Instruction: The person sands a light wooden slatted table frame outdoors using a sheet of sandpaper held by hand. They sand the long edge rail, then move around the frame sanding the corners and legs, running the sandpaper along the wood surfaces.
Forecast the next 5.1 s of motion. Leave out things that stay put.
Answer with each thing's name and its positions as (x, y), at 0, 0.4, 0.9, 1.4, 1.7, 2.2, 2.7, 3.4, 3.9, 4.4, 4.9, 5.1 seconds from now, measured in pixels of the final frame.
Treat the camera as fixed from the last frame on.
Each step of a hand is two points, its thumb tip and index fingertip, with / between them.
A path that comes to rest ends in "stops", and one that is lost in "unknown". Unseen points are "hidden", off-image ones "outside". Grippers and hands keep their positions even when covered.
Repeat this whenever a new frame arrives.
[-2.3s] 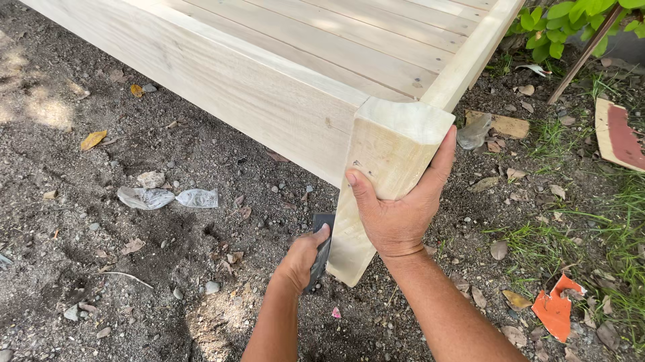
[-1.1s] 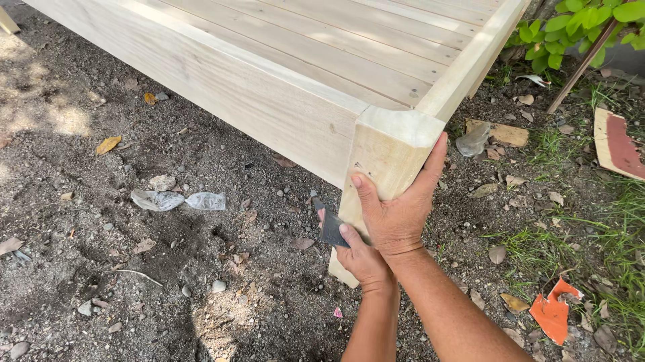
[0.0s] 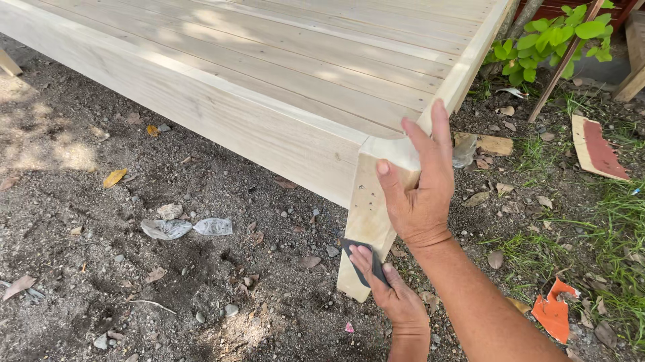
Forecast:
dark gray sandpaper sheet: (364, 259) (371, 236) (372, 207) (356, 161) (381, 185) (346, 188) (308, 180) (335, 182) (366, 161) (341, 187) (330, 177) (323, 176)
left hand: (379, 249)/(350, 231) (404, 238)/(375, 209) (412, 220)/(389, 183) (398, 173)/(365, 140) (429, 195)/(397, 163) (362, 186)/(341, 179) (326, 179)/(320, 172) (357, 183)/(339, 173) (389, 160)/(354, 142) (389, 149)/(363, 135) (385, 146)/(366, 133) (382, 147)/(359, 129)
right hand: (382, 162)/(409, 126) (396, 147)/(386, 143) (399, 135)/(391, 143) (390, 135)/(386, 138) (366, 116)/(372, 135) (345, 129)/(357, 143) (322, 152)/(355, 157) (315, 145)/(350, 153) (324, 135)/(346, 143) (370, 79)/(345, 82) (390, 59)/(329, 83) (387, 61)/(324, 89)

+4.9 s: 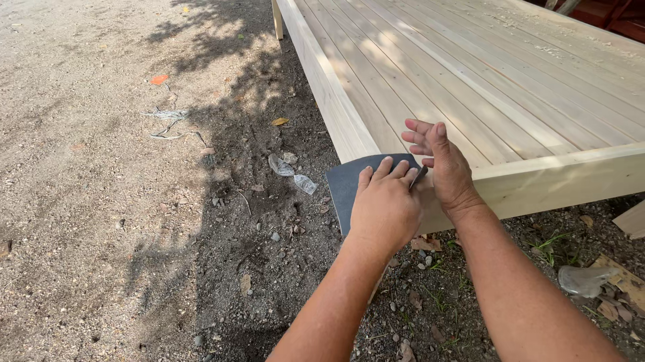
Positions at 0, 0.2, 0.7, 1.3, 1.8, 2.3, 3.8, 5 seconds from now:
dark gray sandpaper sheet: (361, 187) (357, 184) (361, 191) (361, 189) (369, 156) (352, 171) (363, 212) (358, 248)
left hand: (417, 190)/(414, 173) (415, 190)/(410, 167) (422, 198)/(411, 175) (401, 196)/(397, 177) (372, 165)/(378, 160) (362, 178)/(380, 185) (370, 214)/(365, 196) (362, 239)/(366, 230)
right hand: (444, 122)/(409, 121) (439, 122)/(402, 124) (443, 123)/(403, 123) (428, 129)/(392, 135) (414, 129)/(399, 124) (390, 155)/(398, 165) (380, 164)/(395, 175) (368, 167)/(390, 167)

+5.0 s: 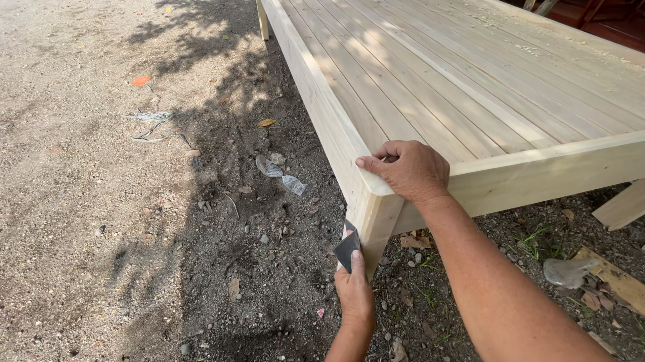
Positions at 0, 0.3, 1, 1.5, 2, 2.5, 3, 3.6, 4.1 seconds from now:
dark gray sandpaper sheet: (348, 247) (341, 241) (336, 233) (342, 230) (348, 240) (346, 248) (338, 248) (335, 252) (333, 227)
left hand: (351, 238)/(355, 229) (348, 239)/(358, 243) (345, 233)/(356, 236) (353, 230)/(359, 231) (352, 229)/(357, 230) (350, 233)/(358, 231) (344, 242)/(356, 250) (340, 238)/(345, 246) (341, 218)/(354, 225)
right hand: (356, 165)/(377, 165) (358, 166)/(374, 164) (349, 170)/(372, 148) (354, 167)/(369, 157) stops

